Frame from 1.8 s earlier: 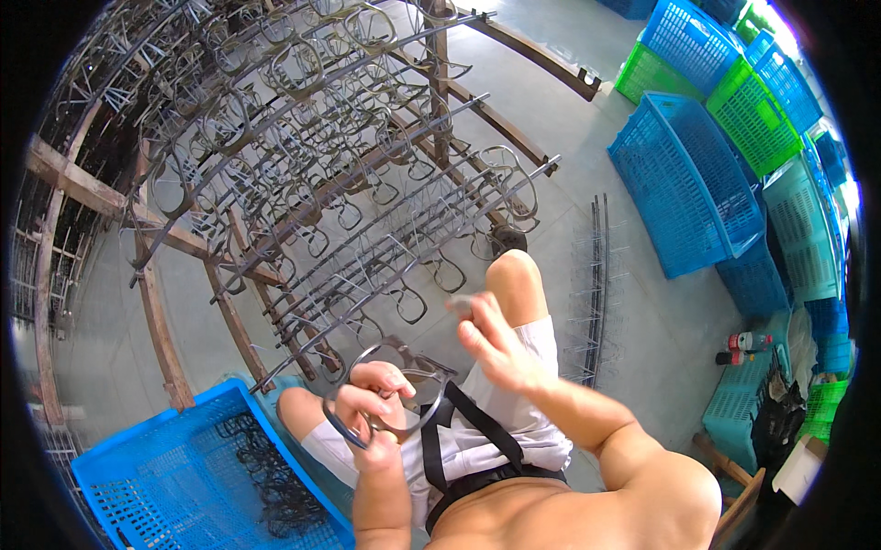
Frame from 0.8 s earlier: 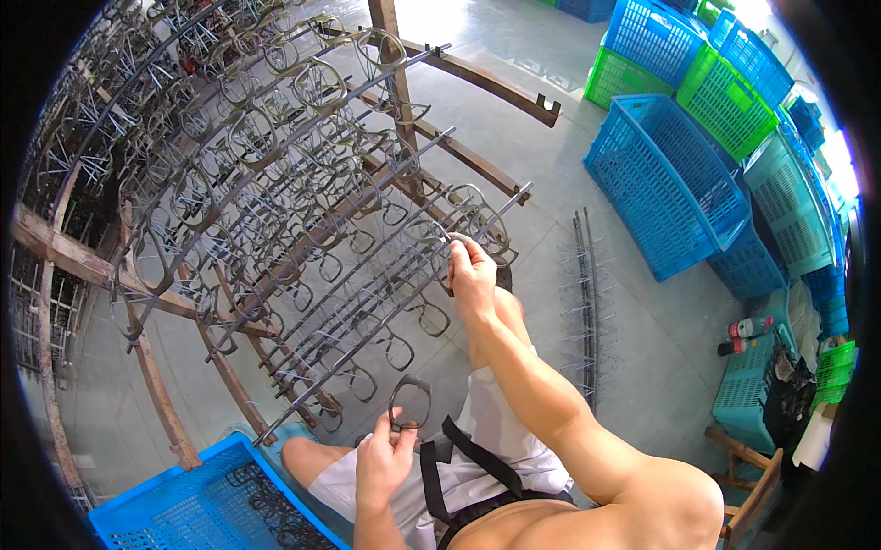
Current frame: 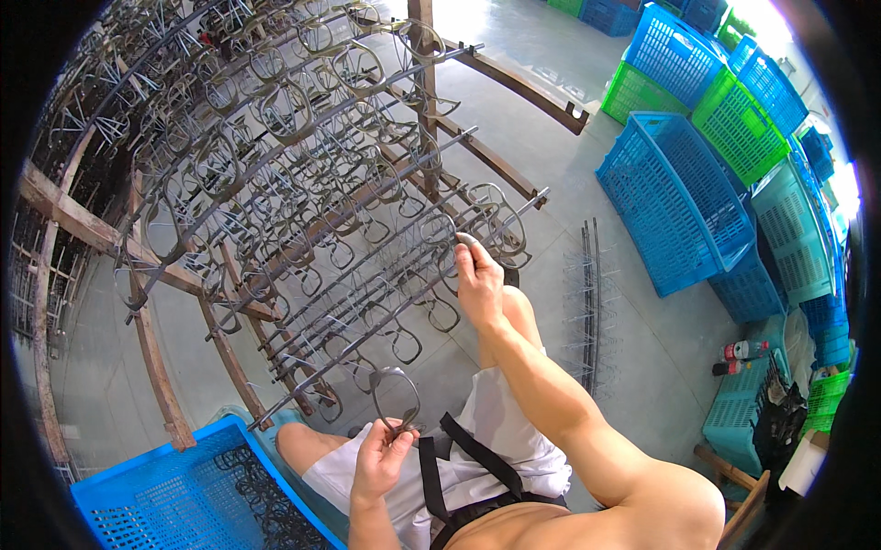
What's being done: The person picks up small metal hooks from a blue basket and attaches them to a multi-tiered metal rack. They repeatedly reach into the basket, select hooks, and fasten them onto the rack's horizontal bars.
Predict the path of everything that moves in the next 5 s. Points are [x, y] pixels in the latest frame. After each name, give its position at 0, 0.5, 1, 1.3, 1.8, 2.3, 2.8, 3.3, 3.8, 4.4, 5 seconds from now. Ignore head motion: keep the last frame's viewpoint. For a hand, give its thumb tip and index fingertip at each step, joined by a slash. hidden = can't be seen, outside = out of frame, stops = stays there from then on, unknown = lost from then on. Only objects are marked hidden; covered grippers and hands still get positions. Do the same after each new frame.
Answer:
dark eyeglass frame: [395, 404] [394, 402] [414, 421] [423, 279] [414, 285] [402, 285] [403, 286] [431, 283] [408, 295] stops
dark eyeglass frame: hidden hidden hidden hidden hidden hidden hidden hidden [299, 440] [349, 472] [387, 426]
dark eyeglass frame: hidden hidden hidden hidden hidden hidden hidden hidden [291, 455] [353, 475] [368, 444]
left hand: [405, 434]/[401, 428] [386, 425]/[394, 416] [395, 414]/[394, 405] [240, 440]/[238, 434] [288, 480]/[282, 485] [291, 488]/[287, 491] [305, 517]/[304, 520] [251, 505]/[248, 497] [303, 482]/[313, 467] [337, 464]/[350, 460] [355, 444]/[351, 434]
right hand: [459, 249]/[458, 237] [467, 243]/[463, 231] [436, 414]/[419, 394] [436, 274]/[430, 263] [426, 280]/[419, 269] [419, 288]/[417, 272] [413, 282]/[413, 269] [432, 271]/[428, 280] [343, 473]/[325, 448] [359, 465]/[319, 452] [385, 417]/[383, 409]

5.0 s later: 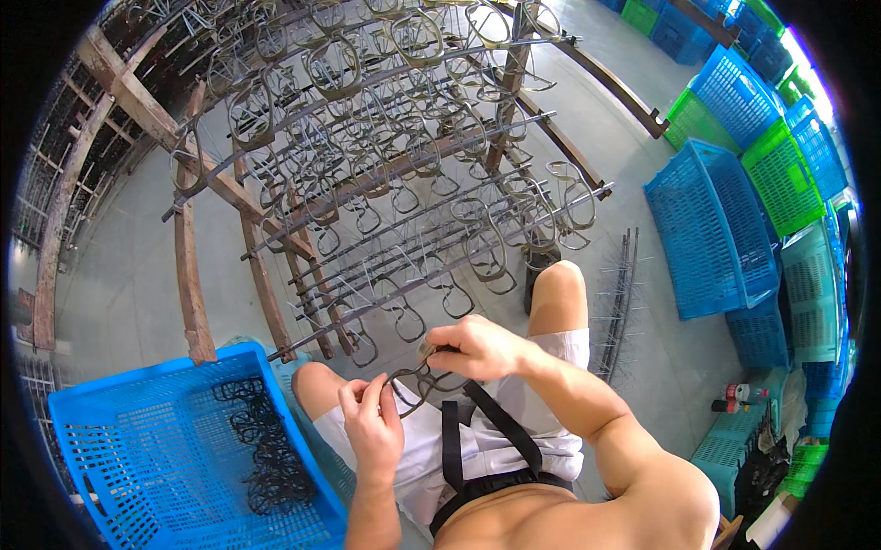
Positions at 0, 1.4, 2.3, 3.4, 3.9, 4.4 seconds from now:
dark eyeglass frame: [434, 374] [412, 279] [433, 272] stops
dark eyeglass frame: [403, 393] [413, 391] [382, 404] [367, 291] [359, 295] [384, 300]
left hand: [390, 391]/[387, 380] [378, 404]/[383, 394] [335, 382]/[336, 372] [349, 323]/[357, 311] [348, 325]/[361, 326] [369, 308]/[378, 308]
right hand: [435, 364]/[433, 356] [425, 271]/[423, 257] [404, 405]/[393, 391] [385, 292]/[384, 279] [370, 305]/[374, 284] [389, 291]/[390, 270]

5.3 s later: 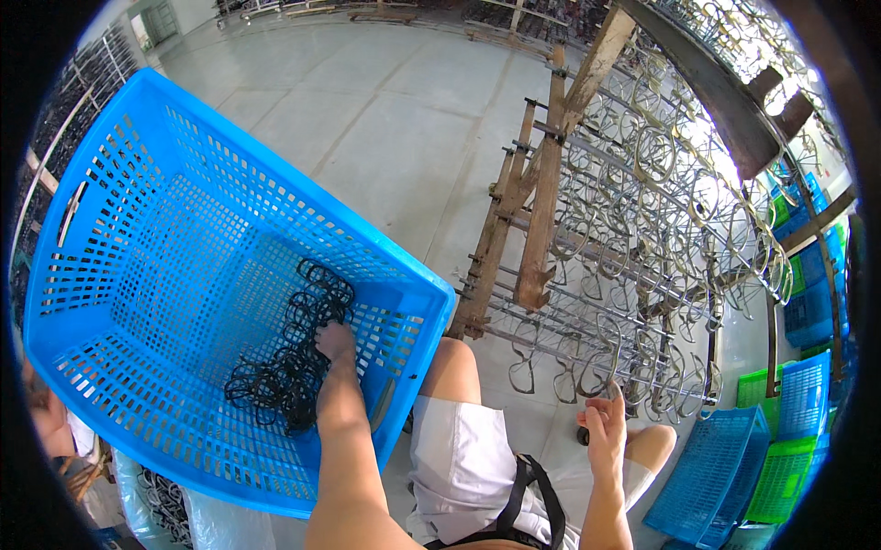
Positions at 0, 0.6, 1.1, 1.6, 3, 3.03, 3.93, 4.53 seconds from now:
dark eyeglass frame: hidden [290, 319] [426, 313] [455, 400] [538, 333] stops
bunch of dark eyeglass frames: [321, 319] [316, 329] [343, 380] [386, 342] [447, 368] [445, 367] [446, 367] [302, 359]
left hand: [346, 324]/[332, 331] [289, 348]/[302, 354] [352, 413]/[357, 392] [399, 386]/[398, 380] [424, 407]/[427, 395] [423, 406]/[426, 395] [425, 404]/[429, 396] [326, 357]/[325, 360]
right hand: [592, 412]/[609, 384] [482, 415]/[489, 385] [423, 369]/[416, 358] [462, 386]/[447, 396] [543, 350]/[548, 332] [540, 349]/[547, 331] [533, 343]/[548, 325] [526, 348]/[551, 326]

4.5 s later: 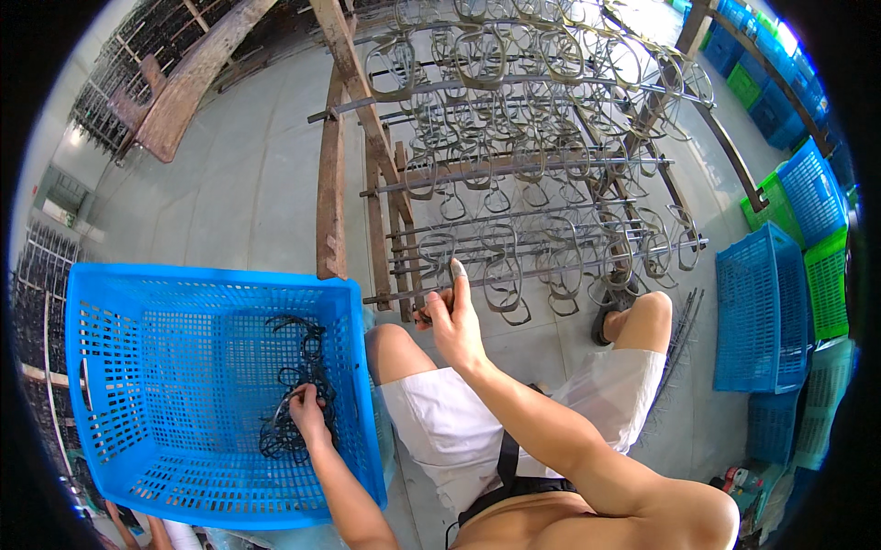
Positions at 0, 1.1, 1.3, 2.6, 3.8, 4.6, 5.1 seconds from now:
metal rod with pegs: [537, 272] [559, 249] [616, 70] [520, 70] stops
metal rod with pegs: hidden hidden hidden hidden [563, 256] [540, 266] [540, 266]
left hand: [308, 385]/[311, 388] [252, 310]/[226, 267] outside unknown
right hand: [431, 297]/[453, 264] [772, 251]/[772, 242] [819, 233]/[827, 220] unknown

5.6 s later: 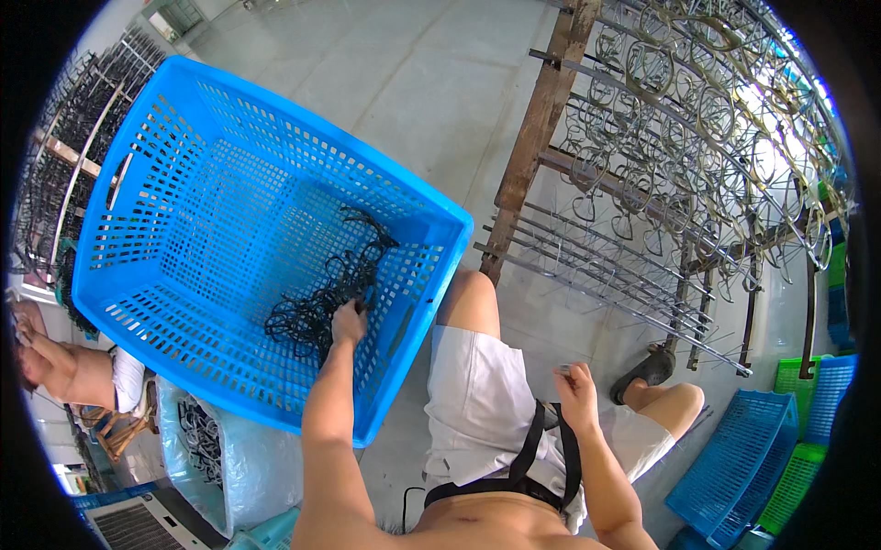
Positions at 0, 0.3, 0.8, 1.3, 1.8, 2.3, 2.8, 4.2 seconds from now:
bunch of dark eyeglass frames: [350, 291] [329, 266] [371, 277] [358, 258] [281, 258] [356, 252] [405, 274] [428, 276]
dark eyeglass frame: hidden hidden [395, 290] [496, 294] [755, 385] [731, 347] [732, 347] [742, 360]
left hand: [358, 310]/[357, 304] [310, 278]/[318, 287] [357, 303]/[356, 305] [306, 256]/[313, 279] [304, 259]/[287, 256] [350, 250]/[345, 256] [377, 260]/[377, 270] [298, 327]/[327, 355]
right hand: [559, 378]/[560, 374] [513, 373]/[513, 369] [395, 294]/[381, 277] [527, 312]/[515, 290] [751, 404]/[758, 393] [733, 371]/[738, 360] [736, 367]/[737, 357] [484, 321]/[484, 265]

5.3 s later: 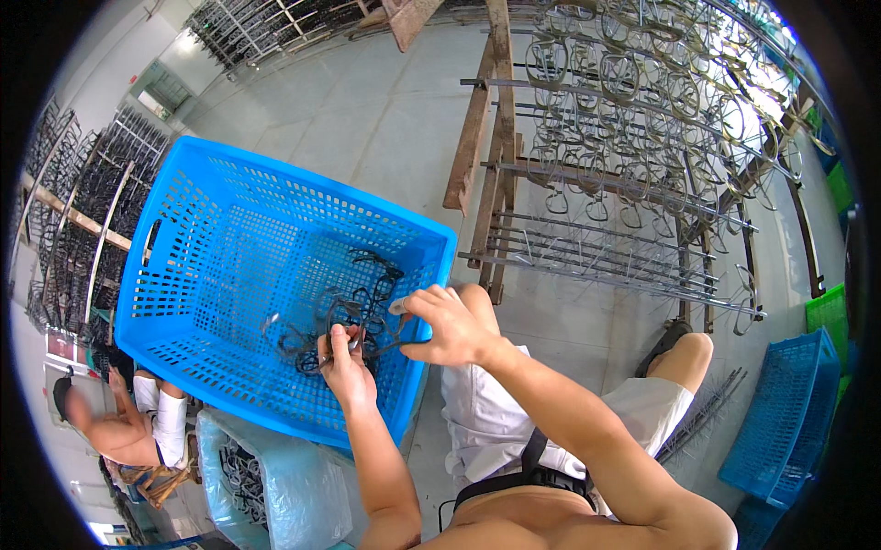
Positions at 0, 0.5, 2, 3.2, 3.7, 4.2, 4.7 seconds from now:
bunch of dark eyeglass frames: [337, 324] [350, 301] [580, 349] [565, 339] [587, 333] [565, 341] [565, 341]
dark eyeglass frame: hidden hidden [591, 360] [579, 353] [614, 363] [680, 282] [673, 279]
left hand: [334, 328]/[339, 332] [358, 338]/[347, 340] [537, 351]/[546, 336] [519, 330]/[526, 324] [560, 352]/[564, 349] [537, 372]/[545, 374] [542, 368]/[545, 341]
right hand: [410, 350]/[400, 309] [421, 310]/[435, 267] [716, 291]/[713, 283] [713, 290]/[713, 282] [615, 390]/[620, 362] [692, 291]/[692, 286] [687, 283]/[684, 273]

